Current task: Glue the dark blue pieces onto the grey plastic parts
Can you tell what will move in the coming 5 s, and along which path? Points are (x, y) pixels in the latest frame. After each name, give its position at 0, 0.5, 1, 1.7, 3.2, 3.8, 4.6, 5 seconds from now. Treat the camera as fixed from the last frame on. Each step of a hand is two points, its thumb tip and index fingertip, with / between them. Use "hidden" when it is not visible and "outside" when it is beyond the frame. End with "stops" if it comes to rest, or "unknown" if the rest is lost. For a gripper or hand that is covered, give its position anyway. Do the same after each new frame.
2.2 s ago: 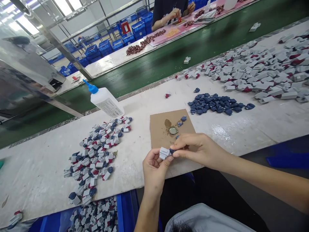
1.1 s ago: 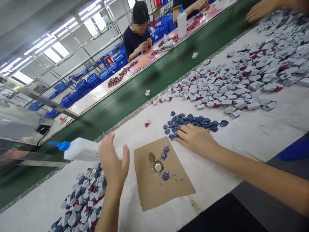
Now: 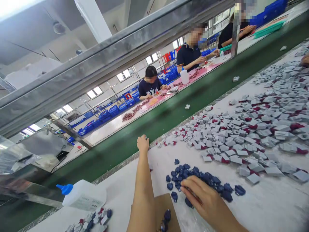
grey plastic part: (145, 137) outside outside outside outside hidden hidden hidden
dark blue piece: (184, 188) (184, 195) outside outside outside hidden hidden hidden
grey plastic part: (187, 106) (187, 106) (187, 106) (187, 106) (187, 106) (187, 106) (111, 197) outside
dark blue piece: hidden hidden hidden hidden hidden (190, 203) (195, 218) outside
left hand: (149, 137)/(147, 135) (125, 202)/(121, 184) outside outside outside (149, 149)/(143, 140) (132, 177)/(130, 172) outside
right hand: (188, 191)/(181, 189) (187, 197)/(180, 189) outside outside outside (192, 208)/(190, 203) (193, 221)/(187, 217) outside

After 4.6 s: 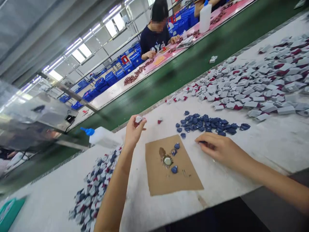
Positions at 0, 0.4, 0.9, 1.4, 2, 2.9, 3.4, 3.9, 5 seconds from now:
grey plastic part: (139, 119) (128, 205) (134, 209) (140, 211) (148, 219) hidden hidden hidden hidden
dark blue piece: (202, 142) (172, 165) (165, 163) (157, 176) (155, 209) hidden hidden hidden hidden
grey plastic part: (213, 59) (213, 59) (213, 59) (213, 59) (213, 59) (213, 59) (213, 59) (173, 77) (123, 227)
dark blue piece: hidden hidden hidden hidden hidden hidden hidden (222, 126) (170, 160)
left hand: (147, 120)/(144, 117) (141, 186)/(144, 178) (148, 199)/(146, 188) (154, 206)/(150, 196) (162, 215)/(156, 207) (130, 191)/(123, 179) (166, 94)/(159, 88) (165, 85)/(164, 86) (136, 203)/(134, 202)
right hand: (201, 143)/(195, 143) (171, 170)/(171, 166) (167, 164)/(167, 165) (157, 179)/(156, 173) (157, 213)/(157, 209) (210, 135)/(211, 122) (225, 131)/(223, 128) (229, 131)/(219, 129) (170, 159)/(171, 157)

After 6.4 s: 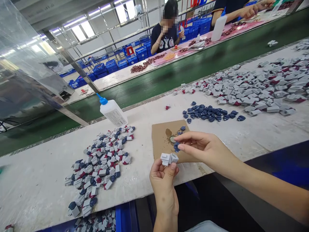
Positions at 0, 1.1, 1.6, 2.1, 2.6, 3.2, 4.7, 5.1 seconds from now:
dark blue piece: (177, 147) (177, 153) hidden hidden hidden hidden hidden hidden
grey plastic part: hidden hidden hidden hidden hidden (199, 115) (165, 168) (171, 167)
dark blue piece: hidden hidden (212, 119) (216, 118) (227, 110) (224, 116) (174, 163) (178, 164)
left hand: (174, 161)/(166, 156) (175, 159)/(168, 159) (131, 163)/(126, 153) (136, 153)/(131, 143) (207, 91)/(205, 81) (205, 109)/(204, 110) (174, 175)/(168, 171) (178, 171)/(173, 170)
right hand: (178, 147)/(173, 141) (191, 131)/(181, 136) (208, 120)/(210, 116) (221, 117)/(215, 115) (231, 109)/(225, 108) (229, 115)/(224, 110) (179, 169)/(177, 166) (181, 170)/(180, 168)

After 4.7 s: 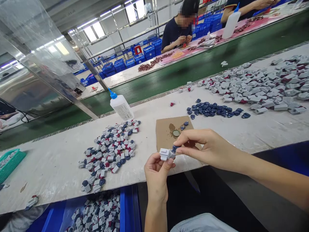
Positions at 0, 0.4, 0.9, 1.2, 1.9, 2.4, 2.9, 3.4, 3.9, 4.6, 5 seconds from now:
grey plastic part: (167, 154) (172, 154) (126, 153) (130, 151) (140, 147) (146, 145) stops
dark blue piece: (175, 149) (178, 152) (129, 157) (132, 154) (138, 149) (142, 146) stops
grey plastic part: hidden hidden hidden hidden (223, 88) (169, 126) (161, 150) (162, 145) (161, 144) (163, 145) (156, 143)
dark blue piece: hidden hidden hidden hidden hidden (228, 119) (183, 125) (177, 128) (173, 129) (168, 142) (162, 143)
left hand: (173, 157)/(168, 155) (178, 155)/(173, 156) (137, 153)/(130, 143) (162, 127)/(164, 111) (229, 90)/(227, 87) (165, 117)/(171, 120) (162, 143)/(168, 144) (161, 148)/(160, 145) (164, 146)/(160, 143) (166, 146)/(163, 145) (161, 146)/(157, 137)
right hand: (178, 151)/(176, 150) (180, 154)/(180, 153) (225, 110)/(224, 105) (233, 112)/(227, 109) (230, 114)/(230, 117) (228, 121)/(220, 117) (185, 125)/(179, 124) (180, 129)/(174, 129) (174, 130)/(170, 130) (169, 143)/(168, 143) (169, 139)/(164, 136)

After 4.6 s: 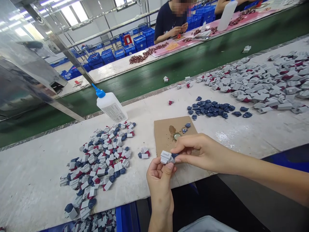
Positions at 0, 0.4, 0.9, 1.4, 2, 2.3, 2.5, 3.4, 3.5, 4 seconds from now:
grey plastic part: (167, 157) (157, 153) hidden hidden hidden hidden hidden hidden hidden hidden
dark blue piece: (174, 156) (165, 152) hidden hidden hidden hidden hidden hidden hidden hidden
grey plastic part: (166, 79) (166, 79) (166, 79) (166, 98) (167, 134) (165, 167) (161, 169) (160, 166) (162, 166) (171, 169)
dark blue piece: hidden hidden hidden hidden (237, 111) (190, 126) (183, 133) (180, 135) (182, 137) (180, 163)
left hand: (172, 160)/(167, 156) (163, 157)/(158, 146) (134, 149)/(127, 137) (158, 81)/(155, 79) (162, 131)/(160, 132) (157, 159)/(163, 164) (156, 164)/(161, 163) (163, 167)/(161, 162) (167, 167)/(163, 161) (177, 171)/(169, 166)
right hand: (176, 158)/(174, 157) (175, 151)/(168, 147) unknown

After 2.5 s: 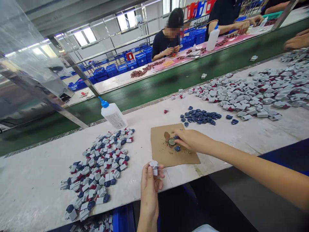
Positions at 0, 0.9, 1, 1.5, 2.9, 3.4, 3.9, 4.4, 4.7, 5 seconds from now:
grey plastic part: (154, 168) (153, 164) (154, 164) (160, 165) hidden hidden hidden hidden hidden hidden
dark blue piece: (176, 138) (171, 139) (172, 140) (168, 160) hidden hidden hidden hidden hidden hidden
grey plastic part: (204, 75) (204, 75) (204, 75) (204, 75) (204, 75) (183, 76) (205, 84) (170, 153) (156, 157) (154, 157)
dark blue piece: hidden hidden hidden hidden hidden hidden (209, 118) (199, 126) (178, 138) (169, 142)
left hand: (150, 164)/(155, 164) (156, 166)/(155, 163) (159, 166)/(157, 162) (166, 168)/(161, 165) (174, 94)/(169, 87) (172, 86)/(169, 85) (172, 112)/(166, 105) (159, 155)/(161, 149) (156, 158)/(157, 155) (158, 159)/(157, 155)
right hand: (176, 140)/(173, 137) (172, 138)/(169, 137) (172, 141)/(169, 140) (172, 162)/(167, 162) (203, 119)/(201, 115) (210, 116)/(206, 112) (210, 118)/(205, 115) (198, 129)/(196, 127) (175, 134)/(175, 139) (169, 142)/(172, 142)

